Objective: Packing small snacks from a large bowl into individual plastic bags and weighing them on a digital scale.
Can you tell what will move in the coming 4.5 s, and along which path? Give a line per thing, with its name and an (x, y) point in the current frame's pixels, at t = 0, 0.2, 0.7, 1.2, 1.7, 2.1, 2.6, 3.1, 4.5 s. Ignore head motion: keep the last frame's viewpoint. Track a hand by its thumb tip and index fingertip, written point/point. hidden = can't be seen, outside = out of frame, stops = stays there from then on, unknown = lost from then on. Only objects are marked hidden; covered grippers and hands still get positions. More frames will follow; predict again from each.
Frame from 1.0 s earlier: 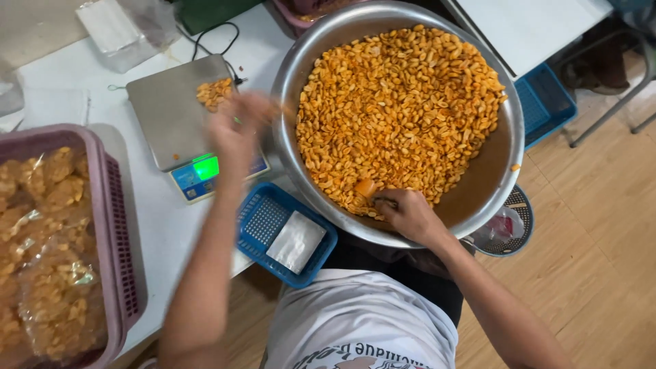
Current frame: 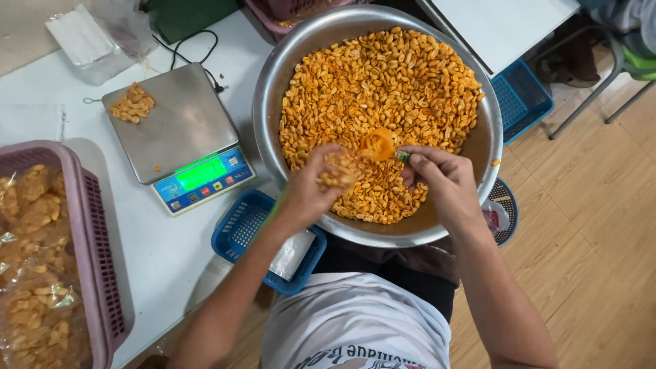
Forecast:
small orange scoop: (378, 145) (377, 147) (392, 164) (353, 103) (346, 190) (344, 201) (346, 157) (381, 157) (365, 184)
small clear plastic snack bag: (339, 170) (350, 170) (44, 193) hidden hidden hidden hidden hidden hidden
small clear plastic snack bag: (131, 105) (131, 105) (131, 105) (131, 105) (131, 105) (131, 105) (131, 105) (131, 105) (333, 136)
small clear plastic snack bag: hidden hidden hidden hidden (253, 222) (285, 212) (341, 187) (311, 150) (210, 102)
left hand: (339, 190)/(338, 145) (351, 193)/(351, 150) (67, 197)/(64, 201) (279, 235)/(256, 224) (252, 220)/(261, 218) (294, 209)/(295, 209) (342, 189)/(340, 169) (307, 149)/(308, 146) (329, 139)/(331, 106)
right hand: (413, 158)/(401, 149) (412, 158)/(401, 149) (420, 172)/(408, 171) (357, 122)/(355, 119) (364, 196)/(357, 194) (369, 196)/(360, 198) (369, 179)/(362, 168) (393, 177)/(390, 169) (394, 184)/(385, 185)

